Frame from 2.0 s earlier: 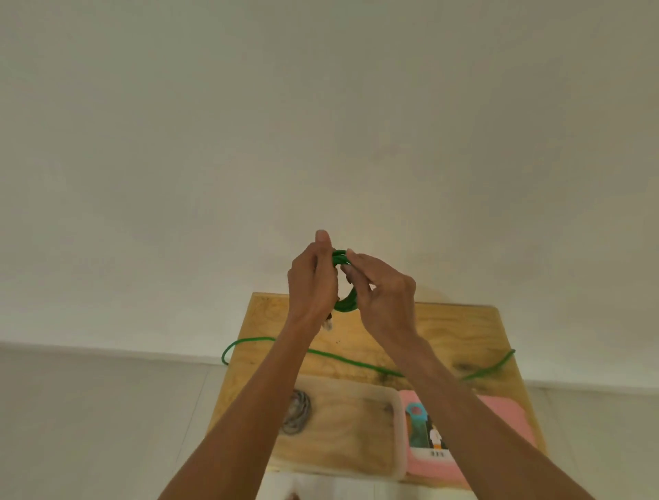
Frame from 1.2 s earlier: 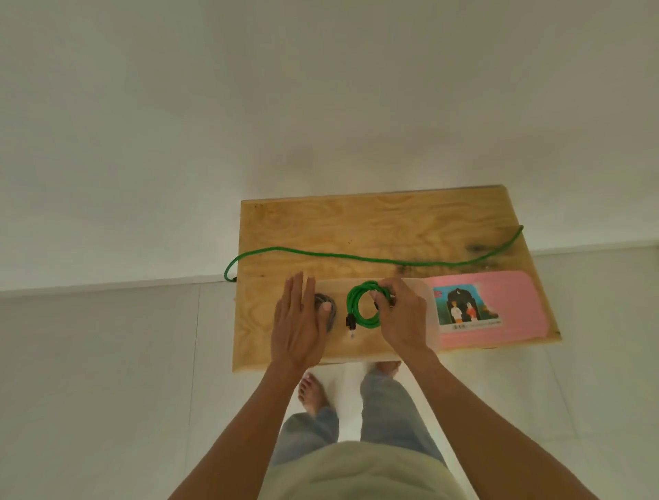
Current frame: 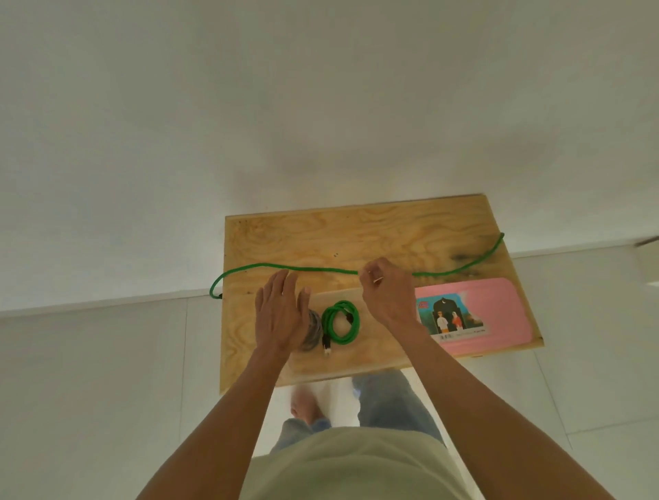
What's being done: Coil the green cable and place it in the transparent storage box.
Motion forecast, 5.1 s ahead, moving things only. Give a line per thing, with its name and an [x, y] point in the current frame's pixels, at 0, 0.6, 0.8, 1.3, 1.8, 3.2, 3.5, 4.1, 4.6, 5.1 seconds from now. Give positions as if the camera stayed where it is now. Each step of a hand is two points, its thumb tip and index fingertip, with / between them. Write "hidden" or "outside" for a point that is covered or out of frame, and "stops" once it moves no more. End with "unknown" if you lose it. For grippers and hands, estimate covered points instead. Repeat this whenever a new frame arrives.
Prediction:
green cable: [352, 272] [362, 277] [361, 274] [325, 185] [321, 129] [314, 65] [389, 158] [450, 75] [451, 135] [383, 77]
left hand: [303, 289]/[293, 277] [309, 268]/[313, 266] [309, 264]/[312, 260] [284, 202]/[279, 219] [242, 129]/[270, 154] outside outside [427, 16]/[436, 58] [520, 33]/[552, 71] outside
right hand: [364, 271]/[365, 274] [379, 273]/[375, 268] [366, 274]/[363, 265] [337, 183]/[335, 184] [341, 149]/[358, 96] [465, 8]/outside [401, 72]/[422, 83] [453, 63]/[443, 45] [468, 32]/[451, 33] [421, 129]/[400, 122]

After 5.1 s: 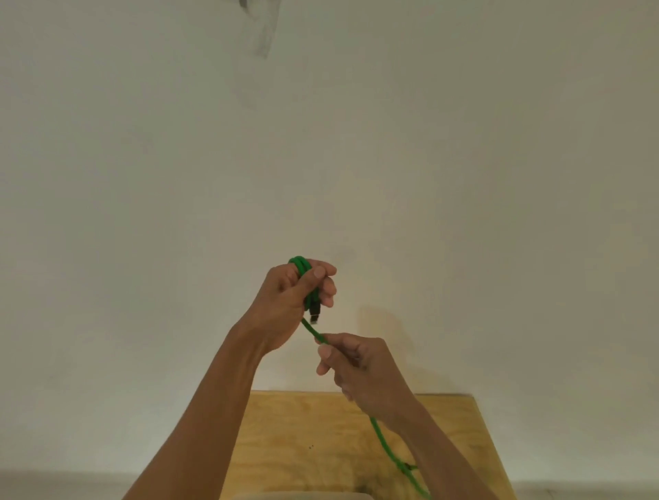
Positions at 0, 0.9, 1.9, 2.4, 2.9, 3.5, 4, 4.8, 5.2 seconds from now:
green cable: [312, 309] [346, 300] [357, 319] [313, 298] [338, 319] [338, 326] [318, 324] [319, 339] [320, 341]
left hand: [321, 271]/[333, 277] [348, 257]/[369, 281] [359, 270]/[387, 314] [336, 283]/[335, 312] [332, 269]/[343, 344] [346, 274]/[343, 324] [296, 280]/[308, 321] [318, 293]/[329, 315] [326, 310]/[330, 320]
right hand: [323, 346]/[315, 339] [334, 322]/[337, 337] [352, 315]/[349, 328] [342, 340]/[328, 333] [353, 290]/[348, 306] [352, 281]/[348, 290] [335, 303]/[325, 295] [319, 335]/[322, 328] [321, 329]/[332, 331]

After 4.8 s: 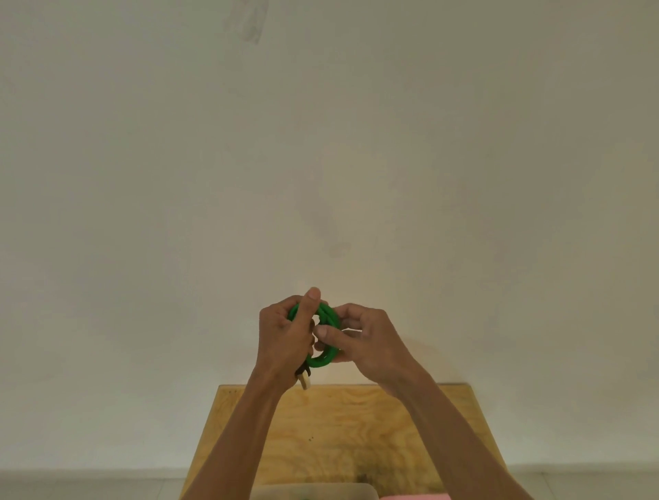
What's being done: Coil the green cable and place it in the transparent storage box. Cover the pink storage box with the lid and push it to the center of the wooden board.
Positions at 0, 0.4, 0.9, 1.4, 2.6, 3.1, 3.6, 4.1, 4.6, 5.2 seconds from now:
green cable: [317, 333] [319, 336] [291, 354] [264, 376] outside outside outside stops
pink lid with picture: [415, 497] [415, 497] [415, 497] [415, 497] [415, 497] [415, 497] [415, 497] [415, 497] outside outside
left hand: [316, 287]/[327, 309] [324, 304]/[328, 313] [299, 334]/[302, 332] [258, 347]/[267, 350] outside/[252, 490] outside/[252, 490] outside/[282, 471] outside/[417, 490] outside/[415, 494] [471, 499]/[414, 457]
right hand: [318, 330]/[320, 322] [319, 324]/[331, 325] [288, 342]/[302, 331] [266, 362]/[267, 352] outside outside outside outside outside outside/[545, 483]

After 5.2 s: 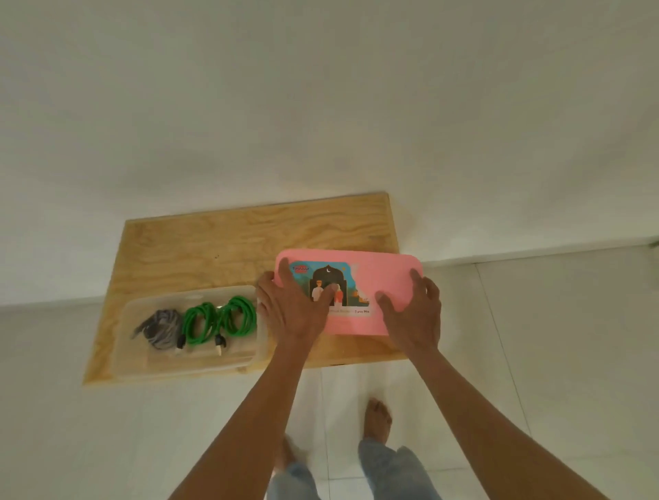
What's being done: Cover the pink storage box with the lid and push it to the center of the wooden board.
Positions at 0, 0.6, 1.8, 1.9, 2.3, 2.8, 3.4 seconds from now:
pink lid with picture: [349, 292] [173, 334] [183, 329] [184, 328] [180, 328] [177, 319] [194, 225]
left hand: [332, 287]/[283, 260] [161, 333]/[105, 309] [165, 330]/[137, 297] [165, 329]/[138, 299] [166, 333]/[138, 308] [161, 321]/[138, 301] [179, 227]/[156, 215]
right hand: [379, 292]/[414, 268] [208, 333]/[246, 298] [210, 324]/[236, 293] [213, 324]/[238, 294] [209, 327]/[234, 297] [196, 324]/[236, 297] [214, 226]/[247, 212]

